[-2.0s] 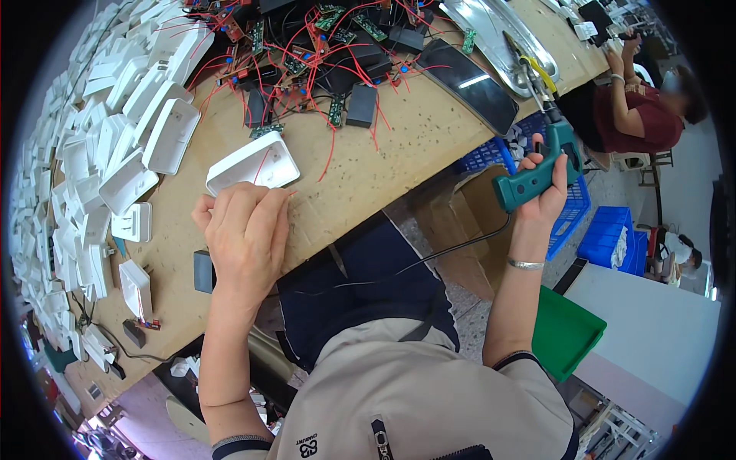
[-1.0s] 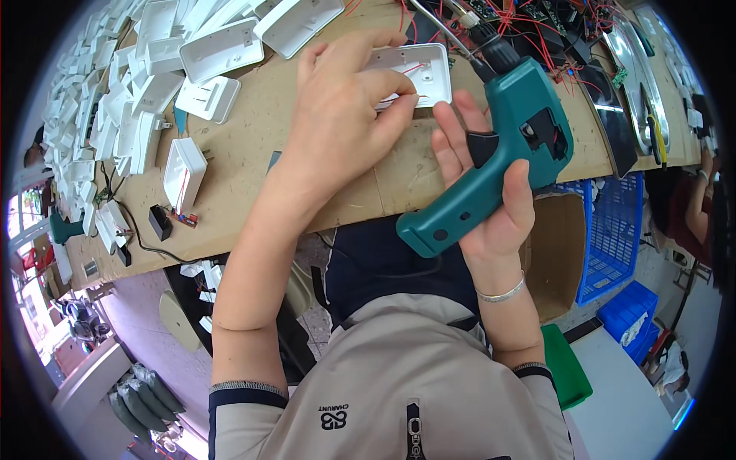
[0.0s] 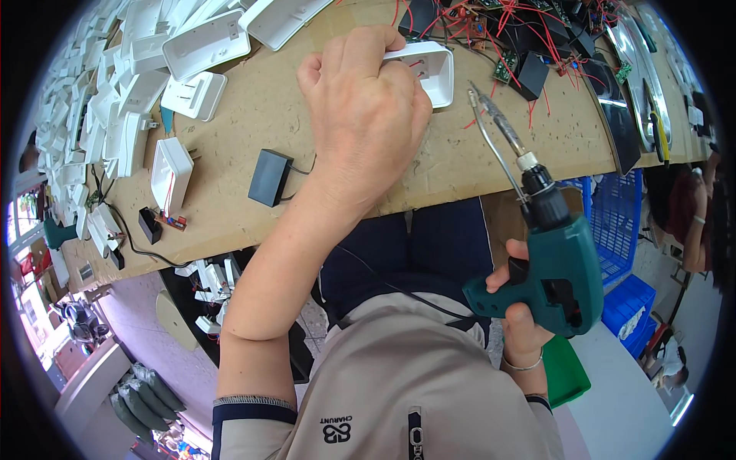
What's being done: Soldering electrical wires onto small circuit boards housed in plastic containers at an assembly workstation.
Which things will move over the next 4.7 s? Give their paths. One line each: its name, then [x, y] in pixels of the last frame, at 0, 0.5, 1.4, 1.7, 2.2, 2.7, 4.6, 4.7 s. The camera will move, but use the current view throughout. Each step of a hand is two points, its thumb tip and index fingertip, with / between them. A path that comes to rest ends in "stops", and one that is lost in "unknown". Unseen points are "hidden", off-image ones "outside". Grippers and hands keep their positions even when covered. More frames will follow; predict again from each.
teal soldering gun: [560, 270] [535, 246] [534, 226] [539, 225] [535, 224] [537, 230] [595, 280] [597, 275]
white plastic housing: [411, 75] [413, 74] [415, 73] [415, 73] [416, 74] hidden [147, 297] [156, 303]
right hand: [517, 312]/[528, 238] [480, 288]/[509, 222] [474, 268]/[517, 216] [475, 270]/[522, 213] [472, 268]/[524, 208] [475, 277]/[518, 227] [550, 306]/[587, 236] [550, 303]/[587, 232]

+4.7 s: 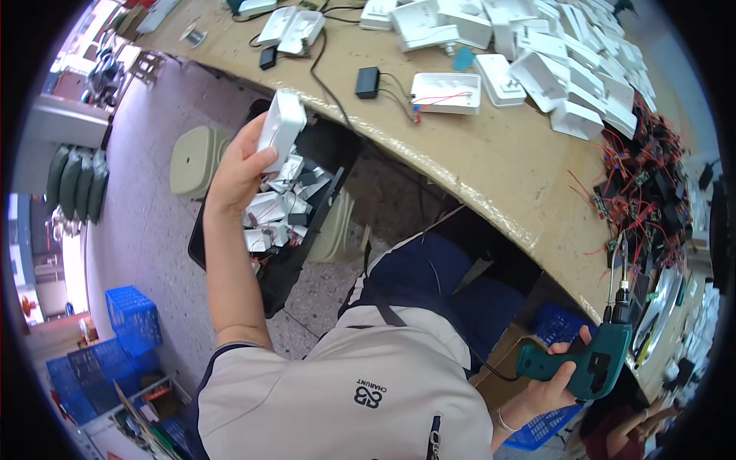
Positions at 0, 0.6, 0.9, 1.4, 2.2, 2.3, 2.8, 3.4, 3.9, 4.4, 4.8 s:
teal soldering gun: [598, 358] [598, 352] [596, 350] [594, 348] [592, 356] [591, 358] [591, 359] [593, 360] [603, 331] [597, 287] [590, 281]
white plastic housing: [500, 79] [500, 79] [494, 89] [528, 104] [566, 226] stops
circuit board with red wires and black box: hidden hidden hidden hidden hidden hidden hidden [556, 54] [532, 154] [526, 152] [531, 171]
left hand: [278, 150]/[284, 116] [480, 89]/[483, 67] [478, 102]/[511, 78] [539, 117]/[515, 105] [581, 226]/[560, 213] [581, 216]/[565, 207] [606, 157]/[613, 161] [565, 4]/[566, 2] [535, 153]/[538, 149] [538, 226]/[544, 219] [542, 208]/[569, 192]
right hand: [571, 360]/[600, 337] [571, 356]/[597, 335] [571, 353]/[594, 333] [573, 350]/[596, 331] [570, 358]/[593, 341] [569, 358]/[592, 342] [572, 358]/[591, 344] [575, 360]/[594, 344] [584, 350]/[601, 312] [596, 319]/[593, 254] [590, 313]/[583, 259]

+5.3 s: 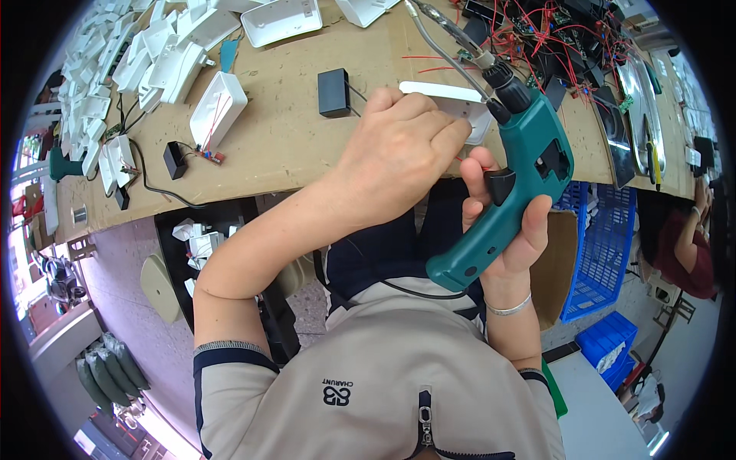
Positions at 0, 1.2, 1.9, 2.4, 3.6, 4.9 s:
teal soldering gun: [531, 153] [567, 173] [531, 148] [526, 140] [543, 272] [547, 233]
white plastic housing: [449, 110] [438, 107] [445, 112] [445, 112] [433, 102] [438, 100]
left hand: [448, 155]/[458, 130] [435, 151]/[454, 131] [421, 162]/[450, 150] [409, 161]/[414, 150] [423, 113]/[421, 107] [425, 116]/[426, 109]
right hand: [556, 198]/[505, 132] [578, 210]/[544, 146] [547, 193]/[488, 128] [530, 170]/[504, 117] [507, 306]/[515, 247] [503, 273]/[530, 219]

